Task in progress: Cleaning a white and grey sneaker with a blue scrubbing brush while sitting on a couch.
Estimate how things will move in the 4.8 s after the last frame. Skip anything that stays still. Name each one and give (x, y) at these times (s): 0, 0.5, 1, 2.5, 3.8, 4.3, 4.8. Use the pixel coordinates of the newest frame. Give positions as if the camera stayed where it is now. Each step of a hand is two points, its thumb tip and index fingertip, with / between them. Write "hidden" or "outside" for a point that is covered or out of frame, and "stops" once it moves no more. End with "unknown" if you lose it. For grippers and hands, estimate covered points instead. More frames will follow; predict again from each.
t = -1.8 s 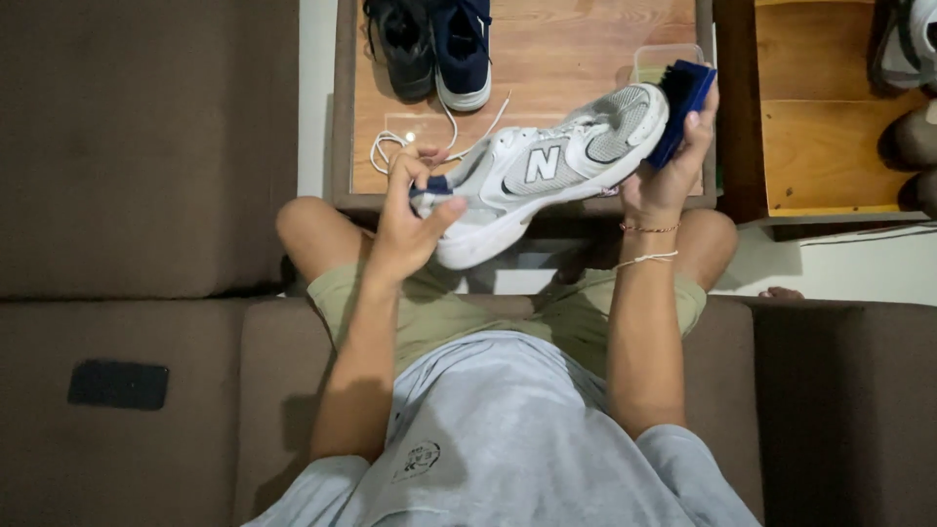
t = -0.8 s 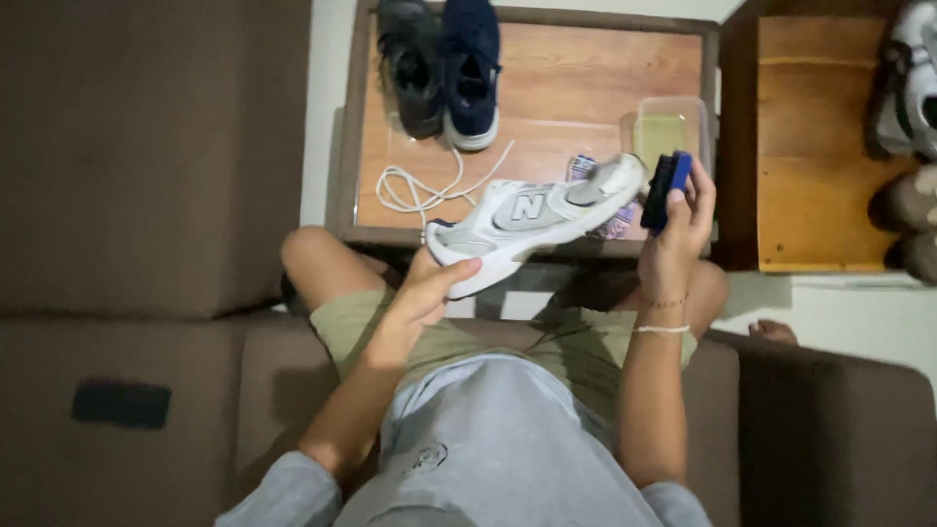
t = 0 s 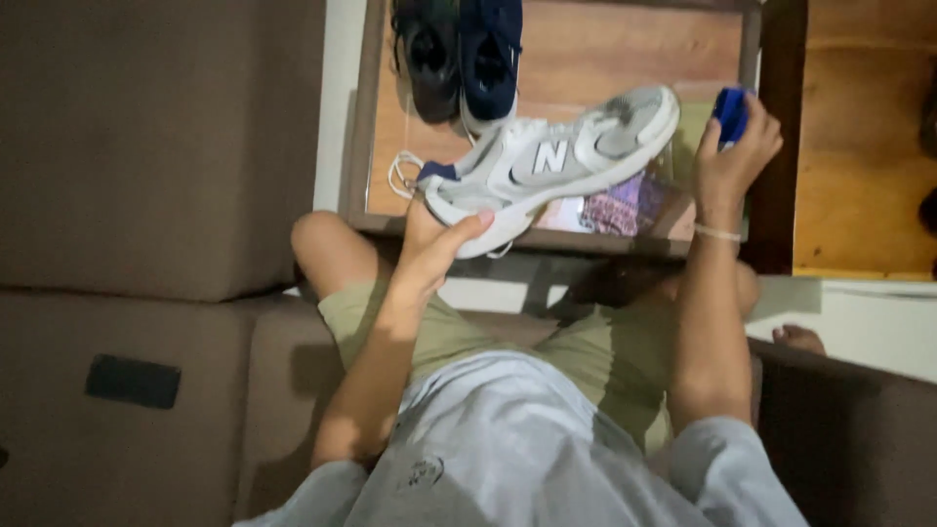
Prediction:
white and grey sneaker: (548, 165) (575, 172) (538, 191) (549, 188) (507, 200) (532, 207) (519, 332)
blue scrubbing brush: (729, 116) (552, 199) (569, 202) (648, 180) (713, 119) (714, 177) (650, 317)
left hand: (490, 211)/(473, 169) (530, 223)/(494, 168) (511, 230)/(476, 174) (505, 232)/(470, 179) (460, 257)/(426, 218) (488, 273)/(447, 221) (462, 374)/(433, 329)
right hand: (716, 125)/(746, 95) (537, 215)/(528, 181) (556, 219)/(544, 187) (625, 189)/(648, 150) (705, 130)/(723, 105) (697, 184)/(748, 153) (635, 308)/(655, 311)

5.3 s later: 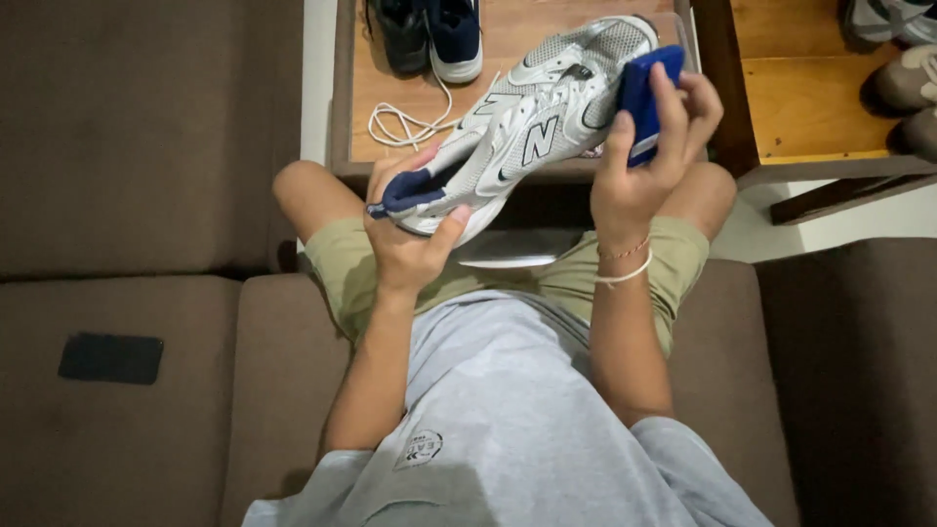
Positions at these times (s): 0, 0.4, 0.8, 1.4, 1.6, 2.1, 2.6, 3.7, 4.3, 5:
white and grey sneaker: (520, 129) (522, 130) (522, 178) (529, 155) (520, 127) (532, 128) (532, 122) (468, 120) (465, 109) (506, 120)
blue scrubbing brush: (647, 102) (631, 103) (563, 137) (678, 58) (616, 130) (614, 123) (547, 149) (672, 54) (663, 33) (593, 88)
left hand: (464, 203)/(430, 156) (474, 217)/(443, 172) (489, 231)/(496, 238) (464, 234)/(471, 236) (465, 246)/(438, 210) (474, 201)/(439, 165) (485, 209)/(449, 170) (425, 188)/(396, 161) (388, 158)/(385, 150) (434, 164)/(425, 159)
right hand: (630, 109)/(654, 71) (618, 111)/(639, 73) (558, 157)/(544, 129) (663, 68)/(678, 20) (601, 155)/(619, 119) (593, 147)/(600, 114) (526, 178)/(520, 149) (657, 63)/(682, 26) (660, 47)/(668, 15) (582, 110)/(582, 59)

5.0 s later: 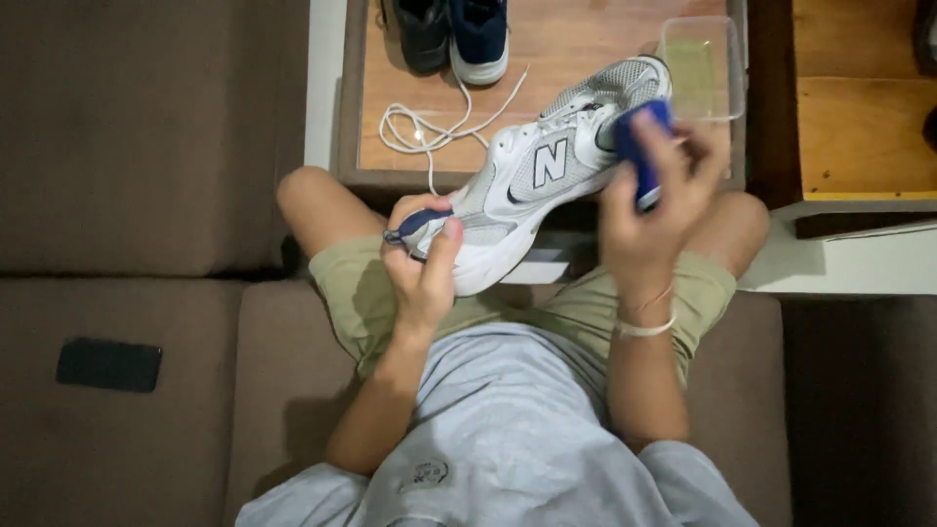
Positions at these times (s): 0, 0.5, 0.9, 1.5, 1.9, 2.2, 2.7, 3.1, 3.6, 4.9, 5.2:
white and grey sneaker: (539, 173) (547, 177) (528, 178) (515, 163) (512, 171) (508, 160) (503, 168) (547, 202) (517, 163) (546, 198) (540, 204)
blue scrubbing brush: (643, 146) (652, 172) (680, 82) (542, 197) (540, 218) (540, 227) (629, 134) (699, 63) (554, 205) (669, 124) (595, 183)
left hand: (455, 218)/(443, 208) (442, 246)/(434, 225) (448, 270)/(432, 252) (426, 226)/(419, 218) (430, 227)/(425, 221) (421, 222)/(414, 214) (452, 216)/(445, 222) (501, 232)/(472, 242) (493, 180)/(481, 184) (489, 252)/(438, 259) (484, 260)/(433, 266)
right hand: (625, 166)/(635, 116) (636, 184)/(643, 146) (655, 126)/(646, 59) (526, 222)/(515, 194) (524, 250)/(515, 214) (529, 247)/(509, 225) (613, 149)/(622, 118) (689, 71)/(702, 47) (540, 226)/(541, 193) (648, 138)/(658, 96) (580, 203)/(577, 171)

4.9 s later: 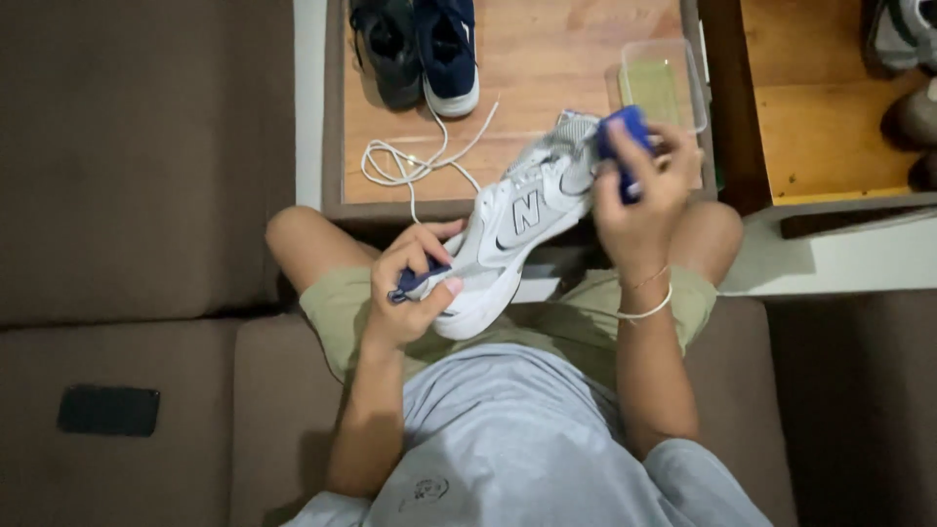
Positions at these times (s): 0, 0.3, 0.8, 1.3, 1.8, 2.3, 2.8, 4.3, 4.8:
white and grey sneaker: (515, 227) (508, 234) (504, 232) (510, 235) (508, 239) (519, 219) (498, 216) (468, 213) (476, 209)
blue scrubbing brush: (625, 149) (561, 209) (606, 160) (581, 154) (584, 208) (526, 256) (550, 223) (534, 174) (534, 174)
left hand: (465, 282)/(417, 292) (459, 291)/(412, 299) (454, 290)/(410, 303) (471, 302)/(431, 314) (448, 290)/(408, 304) (462, 268)/(425, 284) (458, 257)/(422, 276) (452, 241)/(424, 262) (454, 242)/(423, 263)
right hand: (609, 163)/(610, 125) (551, 228)/(542, 200) (592, 171)/(596, 133) (569, 173)/(553, 139) (571, 228)/(560, 197) (508, 276)/(500, 251) (539, 234)/(541, 206) unknown

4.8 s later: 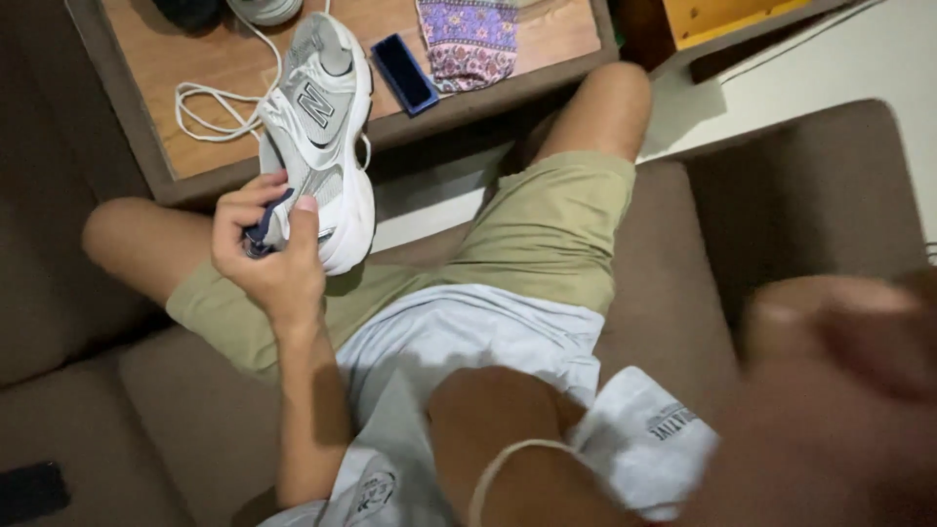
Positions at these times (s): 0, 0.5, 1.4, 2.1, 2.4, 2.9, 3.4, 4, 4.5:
white and grey sneaker: (318, 139) (261, 117) (300, 100) (291, 107) (372, 166) (389, 132) (446, 163) (398, 195) (378, 229)
blue scrubbing brush: (404, 75) (404, 75) outside (370, 90) outside (530, 34) (551, 42) (551, 124) (508, 112)
left hand: (304, 190)/(272, 229) (269, 185)/(240, 225) (269, 140)/(238, 166) (265, 178)/(226, 216) (262, 248)/(219, 272) (279, 171)/(260, 168) (408, 245)/(390, 208) (358, 277)/(355, 257) (363, 341)/(309, 262)

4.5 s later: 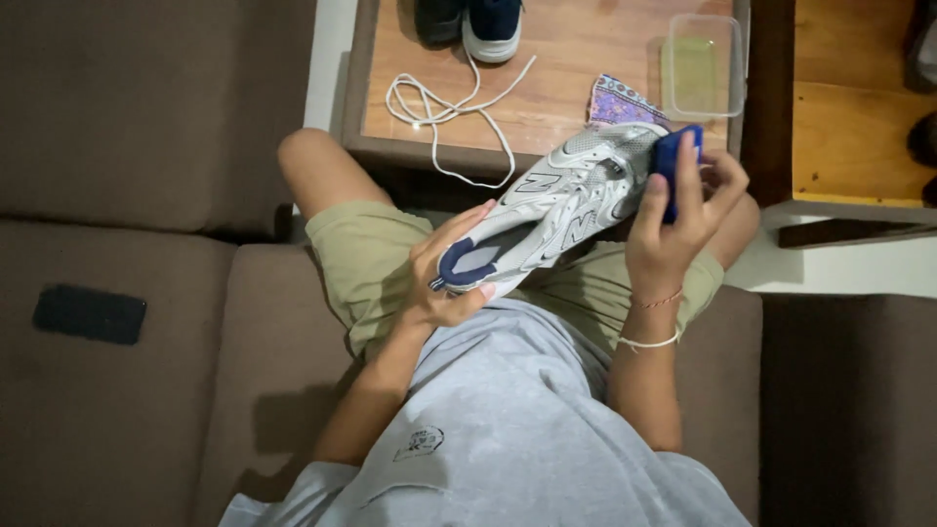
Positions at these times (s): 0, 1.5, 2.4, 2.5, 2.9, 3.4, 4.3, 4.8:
white and grey sneaker: (549, 209) (559, 211) (543, 162) (543, 168) (538, 173) (554, 181) (551, 174) (549, 162)
blue scrubbing brush: (675, 170) (680, 130) (618, 153) (636, 156) (636, 171) (625, 174) (634, 160) (655, 161)
left hand: (494, 287)/(485, 213) (480, 326)/(497, 242) (476, 225)/(458, 206) (484, 229)/(457, 206) (476, 224)/(445, 210) (489, 234)/(479, 207) (478, 240)/(474, 209) (466, 231)/(456, 200)
right hand: (653, 176)/(680, 134) (665, 138)/(675, 96) (585, 174)/(590, 149) (604, 167)/(619, 135) (605, 170)/(630, 136) (597, 175)/(619, 140) (610, 173)/(624, 140) (634, 165)/(662, 126)

